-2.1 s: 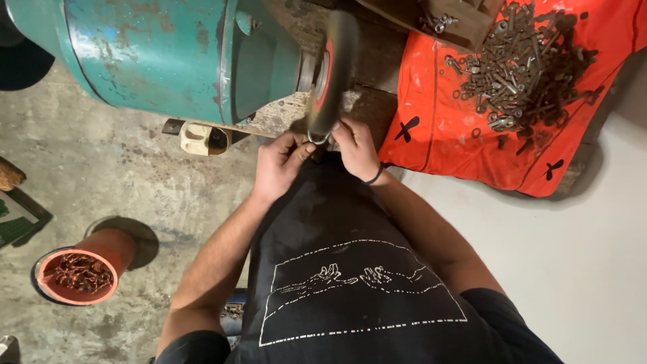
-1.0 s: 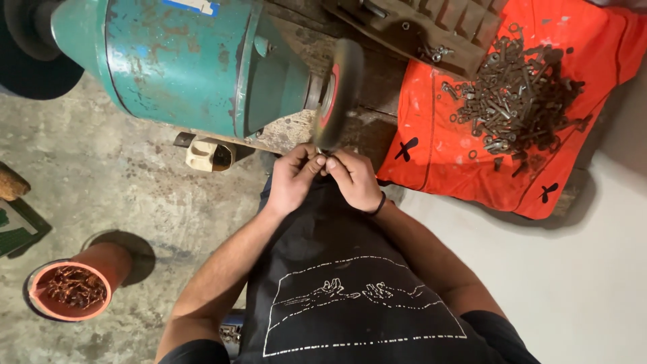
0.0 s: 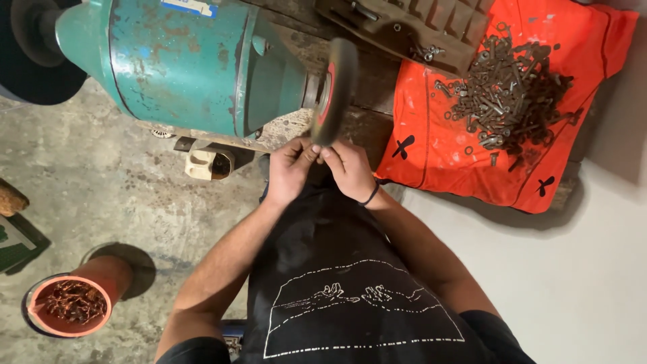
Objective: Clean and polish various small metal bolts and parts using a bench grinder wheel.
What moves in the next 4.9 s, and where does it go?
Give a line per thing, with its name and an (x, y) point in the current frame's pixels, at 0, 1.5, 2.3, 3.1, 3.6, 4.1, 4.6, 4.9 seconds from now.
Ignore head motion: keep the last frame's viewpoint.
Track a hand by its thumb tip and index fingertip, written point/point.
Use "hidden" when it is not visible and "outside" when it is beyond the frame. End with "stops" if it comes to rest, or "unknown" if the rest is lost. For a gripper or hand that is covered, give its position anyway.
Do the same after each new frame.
left hand: (318, 147)/(320, 152) (321, 157)/(323, 161) (307, 147)/(308, 146) (305, 149)/(300, 143) (307, 149)/(304, 147) (307, 151)/(302, 151) (312, 151)/(313, 153) (315, 152)/(315, 157)
right hand: (323, 149)/(319, 145) (332, 153)/(324, 151) (325, 149)/(322, 146) (321, 152)/(313, 157) (324, 149)/(316, 155) stops

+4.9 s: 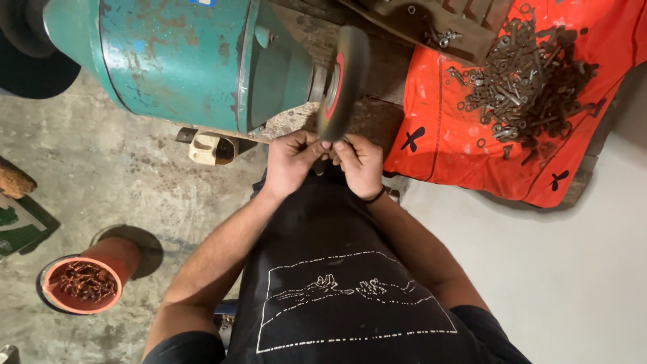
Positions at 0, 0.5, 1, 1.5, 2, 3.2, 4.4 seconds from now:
small curved metal pipe fitting: (330, 144) (330, 142) (328, 135) (332, 139) (335, 142) (339, 140) (236, 165)
left hand: (326, 143)/(326, 148) (316, 146)/(315, 141) (321, 140)/(319, 137) (326, 139)/(324, 146) (330, 140)/(328, 146) (336, 136)/(337, 139) (234, 167)/(233, 163)
right hand: (336, 140)/(329, 142) (342, 150)/(329, 144) (344, 135)/(348, 132) (349, 128)/(349, 135) (347, 124)/(341, 131) (340, 134)/(338, 142) (348, 155)/(347, 152)

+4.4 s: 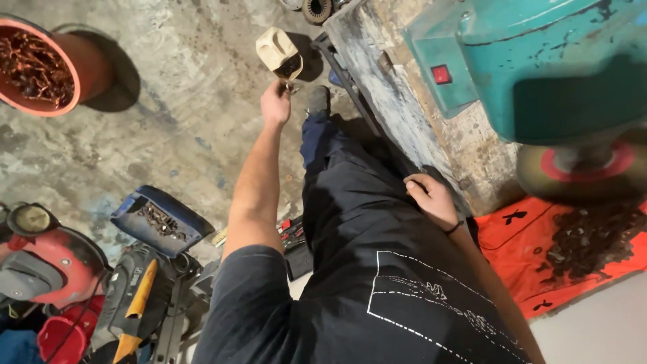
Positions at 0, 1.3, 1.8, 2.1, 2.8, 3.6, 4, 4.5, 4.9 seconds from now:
steel banjo fitting with ring head: hidden (546, 268) (571, 279) (594, 288) (571, 219) (533, 187) (546, 189) (567, 185) (551, 180)
left hand: (287, 88)/(289, 84) (285, 102)/(289, 95) (383, 203)/(385, 192) (468, 255)/(474, 234) (437, 189)/(437, 175) (439, 172)/(440, 162) (433, 169)/(432, 158) (443, 168)/(443, 151) (438, 157)/(442, 150)
right hand: (409, 185)/(406, 180) (460, 242)/(461, 239) (467, 242)/(475, 241) (470, 255)/(487, 248) (438, 193)/(451, 178) (432, 163)/(427, 161) (434, 163)/(428, 157) (448, 170)/(455, 152) (453, 170)/(469, 156)

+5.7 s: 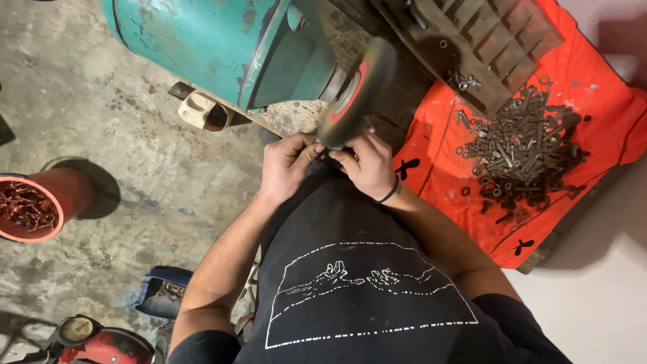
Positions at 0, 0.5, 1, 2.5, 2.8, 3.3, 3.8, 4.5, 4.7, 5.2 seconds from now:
steel banjo fitting with ring head: (323, 148) (328, 144) (333, 140) (328, 145) (331, 145) (334, 147) (333, 143) (341, 144) (339, 144) (333, 144)
right hand: (331, 151)/(339, 142) (342, 139)/(332, 149) (341, 130)/(344, 152) (334, 142)/(335, 145) (342, 132)/(333, 153) (325, 157)/(339, 140) (332, 146)/(334, 136) (346, 135)/(357, 159) (332, 148)/(338, 146) (342, 144)/(336, 155)

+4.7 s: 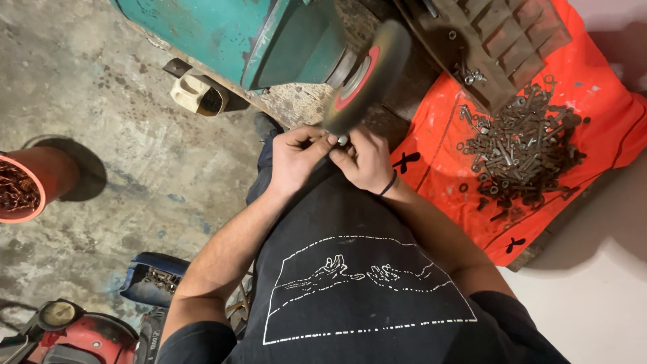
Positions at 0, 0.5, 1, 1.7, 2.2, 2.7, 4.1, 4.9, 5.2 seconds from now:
steel banjo fitting with ring head: (341, 140) (335, 139) (328, 145) (324, 140) (328, 140) (329, 137) stops
left hand: (330, 139)/(329, 137) (331, 139)/(328, 135) (322, 151)/(320, 142) (322, 150)/(323, 133) (320, 147)/(323, 135) (325, 144)/(329, 140) (320, 137)/(324, 133) stops
right hand: (335, 143)/(340, 142) (343, 140)/(335, 151) (339, 142)/(344, 159) (331, 151)/(331, 142) (339, 143)/(340, 145) (343, 138)/(343, 136) (340, 135)/(342, 128) stops

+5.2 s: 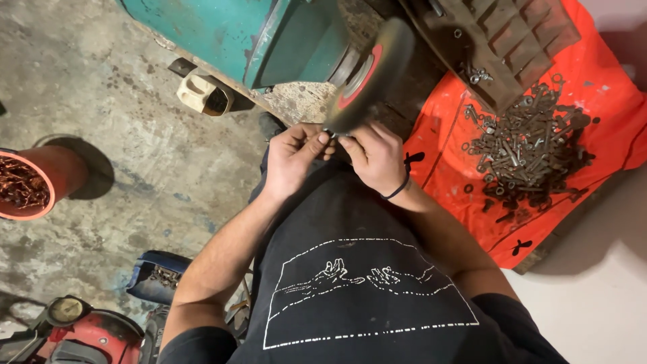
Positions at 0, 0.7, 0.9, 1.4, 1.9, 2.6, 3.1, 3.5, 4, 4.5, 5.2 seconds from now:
steel banjo fitting with ring head: (331, 132) (334, 137) (335, 138) (340, 142) (336, 139) (344, 138) (342, 137) (341, 133) (341, 141) (345, 141) (347, 140)
left hand: (323, 137)/(327, 138) (329, 148)/(335, 140) (330, 146)/(334, 138) (337, 143)/(332, 146) (332, 144)/(327, 151) (340, 137)/(335, 138) (337, 144)/(345, 142) (334, 136)/(342, 138) (334, 145)/(340, 137) (341, 149)/(338, 142) (343, 142)/(334, 149)
right hand: (343, 136)/(343, 131) (336, 149)/(339, 143) (338, 147)/(339, 141) (338, 145)/(338, 145) (335, 152)/(337, 159) (353, 145)/(343, 152) (351, 147)/(342, 161) (352, 140)/(345, 159) (357, 140)/(360, 164) (354, 142)/(354, 145) (358, 137)/(353, 145)

